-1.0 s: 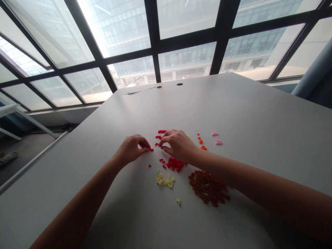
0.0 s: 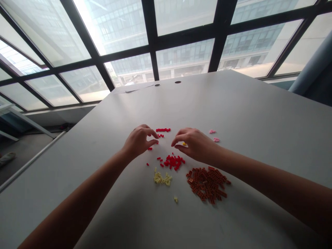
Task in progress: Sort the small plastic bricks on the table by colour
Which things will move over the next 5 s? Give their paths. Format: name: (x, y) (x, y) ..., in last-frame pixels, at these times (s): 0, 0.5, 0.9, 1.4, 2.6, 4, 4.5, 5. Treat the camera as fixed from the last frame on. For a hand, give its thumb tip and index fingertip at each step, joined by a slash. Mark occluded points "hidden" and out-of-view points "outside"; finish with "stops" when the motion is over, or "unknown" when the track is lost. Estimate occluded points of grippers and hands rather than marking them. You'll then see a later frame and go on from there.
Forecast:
small red brick: hidden hidden (169, 157) (158, 152) (152, 149) stops
left hand: (157, 142)/(157, 140) (157, 141)/(156, 141) (153, 138)/(153, 138) (149, 139)/(151, 138) (143, 149)/(148, 147) (148, 142)/(153, 142) (146, 142)/(149, 145) (148, 144)/(151, 147)
right hand: (175, 146)/(171, 147) (178, 145)/(174, 146) (173, 156)/(169, 159) (159, 152)/(159, 151) (157, 149)/(157, 150) (161, 145)/(158, 148) (176, 149)/(172, 151) (174, 162)/(174, 167)

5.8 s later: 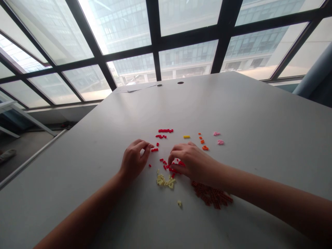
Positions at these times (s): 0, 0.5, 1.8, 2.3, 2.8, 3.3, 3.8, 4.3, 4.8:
small red brick: hidden (172, 162) (159, 150) (160, 153) stops
small red brick: hidden hidden hidden hidden (164, 164) (162, 142) stops
right hand: (171, 165)/(170, 166) (175, 163)/(174, 164) (160, 149)/(158, 150) (164, 160)/(162, 160) (167, 164)/(164, 165) (164, 142)/(165, 145) (169, 143)/(167, 147) (165, 143)/(165, 146) (163, 143)/(163, 143)

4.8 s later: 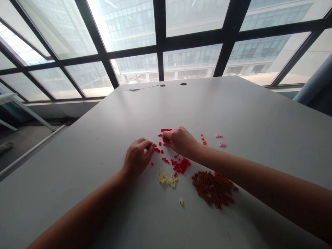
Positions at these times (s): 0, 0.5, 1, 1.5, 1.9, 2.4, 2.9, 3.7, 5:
small red brick: hidden hidden hidden hidden (172, 169) (170, 135) stops
right hand: (166, 143)/(166, 143) (172, 149)/(169, 150) (179, 168)/(178, 172) (175, 168)/(174, 171) (174, 168)/(171, 167) (173, 136)/(170, 134) (171, 133)/(168, 133) (168, 134)/(166, 132) (170, 136)/(165, 136)

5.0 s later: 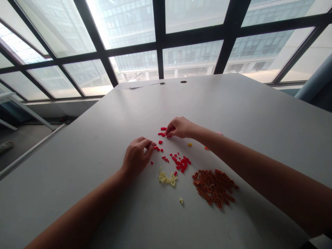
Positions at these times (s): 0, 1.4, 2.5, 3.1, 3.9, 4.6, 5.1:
right hand: (170, 135)/(165, 135) (178, 141)/(177, 141) (171, 134)/(167, 134) (169, 134)/(167, 135) (173, 134)/(171, 133) (171, 133)/(169, 134) (181, 160)/(177, 163)

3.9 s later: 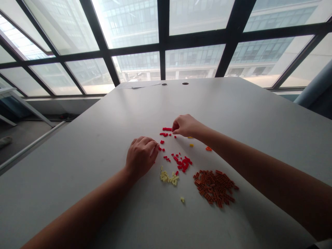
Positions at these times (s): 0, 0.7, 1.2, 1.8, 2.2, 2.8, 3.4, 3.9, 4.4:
small red brick: hidden hidden hidden hidden hidden (172, 157) (172, 140) (166, 143) (166, 142)
right hand: (174, 134)/(172, 133) (173, 133)/(170, 134) (182, 160)/(178, 162) (179, 164)/(178, 166) (179, 165)/(178, 167) (177, 163)/(171, 162) (178, 143)/(174, 145) (169, 142)/(167, 147) (168, 143)/(165, 144)

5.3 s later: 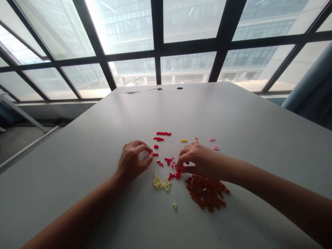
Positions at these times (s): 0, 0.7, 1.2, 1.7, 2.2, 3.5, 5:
small red brick: hidden hidden hidden (172, 164) (169, 138) (164, 140) (164, 140)
right hand: (182, 169)/(180, 174) (179, 166)/(176, 168) (177, 162)/(174, 164) (175, 165)/(173, 168) (170, 139)/(169, 139) (174, 158)/(171, 160) (183, 162)/(179, 165)

